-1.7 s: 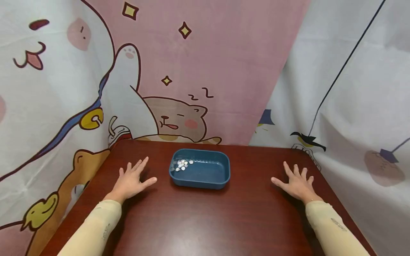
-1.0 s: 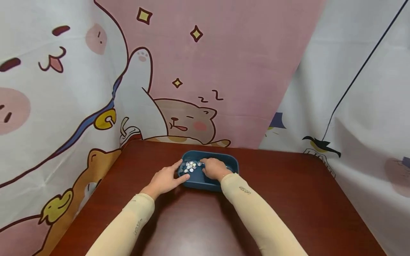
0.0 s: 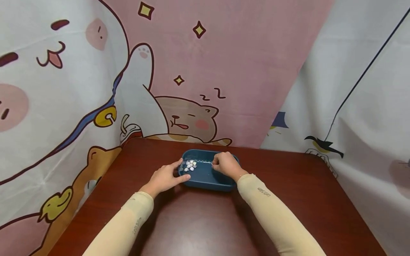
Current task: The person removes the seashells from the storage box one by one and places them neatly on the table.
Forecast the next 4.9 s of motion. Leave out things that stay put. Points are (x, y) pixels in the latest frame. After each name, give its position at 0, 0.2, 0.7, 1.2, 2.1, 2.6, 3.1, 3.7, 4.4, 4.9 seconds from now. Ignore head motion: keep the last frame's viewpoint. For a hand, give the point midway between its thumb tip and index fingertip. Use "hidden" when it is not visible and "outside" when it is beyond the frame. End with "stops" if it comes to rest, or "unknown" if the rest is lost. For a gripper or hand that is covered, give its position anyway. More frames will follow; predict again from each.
small white seashell: hidden hidden hidden (212, 172) (216, 174) (215, 175) (228, 174) (242, 172) stops
right hand: (217, 167) (222, 170) (217, 173) (216, 173) (221, 175) (220, 178) unknown

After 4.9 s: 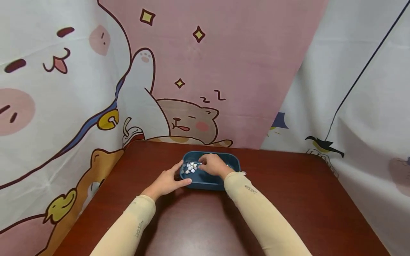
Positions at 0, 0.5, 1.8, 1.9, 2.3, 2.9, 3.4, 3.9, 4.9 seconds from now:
right hand: (204, 163) (198, 170) (213, 163) (224, 157) (262, 169) (254, 173) (254, 172) (219, 155) (195, 174)

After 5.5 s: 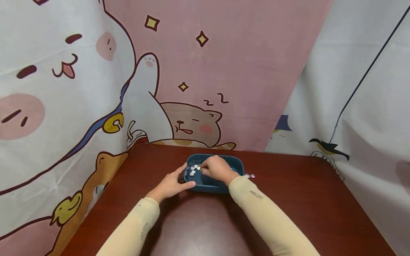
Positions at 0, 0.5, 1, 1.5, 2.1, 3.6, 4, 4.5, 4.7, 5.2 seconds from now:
right hand: (208, 169) (268, 171) (262, 176) (262, 177) (261, 159) (212, 176) (213, 175) (216, 175) (223, 168) (271, 170)

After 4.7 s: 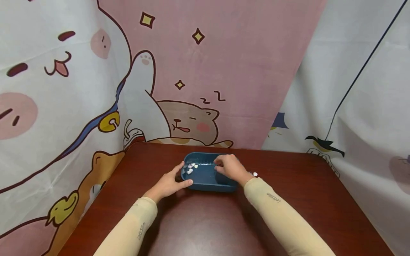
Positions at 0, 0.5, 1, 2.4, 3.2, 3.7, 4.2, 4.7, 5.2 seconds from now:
right hand: (220, 166) (268, 168) (262, 172) (196, 171) (213, 174) (218, 176) (218, 178) (219, 175) (223, 167)

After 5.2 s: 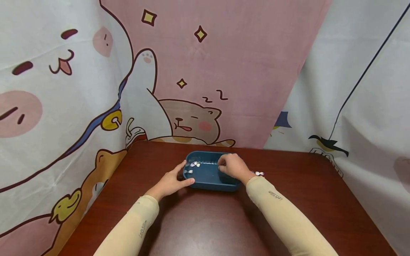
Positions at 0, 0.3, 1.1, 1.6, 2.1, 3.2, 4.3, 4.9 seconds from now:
small purple seashell: hidden (256, 156) (267, 175) stops
small pale seashell: (190, 171) (190, 171) (190, 171) (190, 171) (190, 171) (215, 175) hidden (281, 171)
right hand: (225, 166) (259, 157) (271, 174) (267, 155) (204, 170) (220, 176) (227, 165) (286, 171)

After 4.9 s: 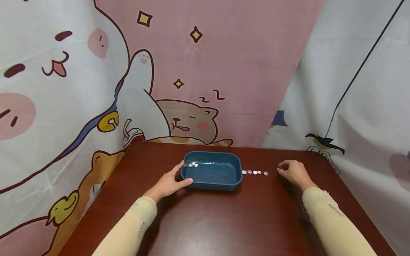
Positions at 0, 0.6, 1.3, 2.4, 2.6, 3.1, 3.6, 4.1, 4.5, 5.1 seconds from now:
small pale seashell: (278, 169) (276, 173) (271, 172) stops
small white seashell: (196, 165) (196, 165) (196, 165) (196, 165) (196, 165) (196, 165) (195, 166) (202, 171) (209, 175) (214, 177)
right hand: (283, 170) (281, 175) (275, 172) (275, 173) (275, 173) (259, 156) (197, 168) (205, 171) (212, 174) (216, 176)

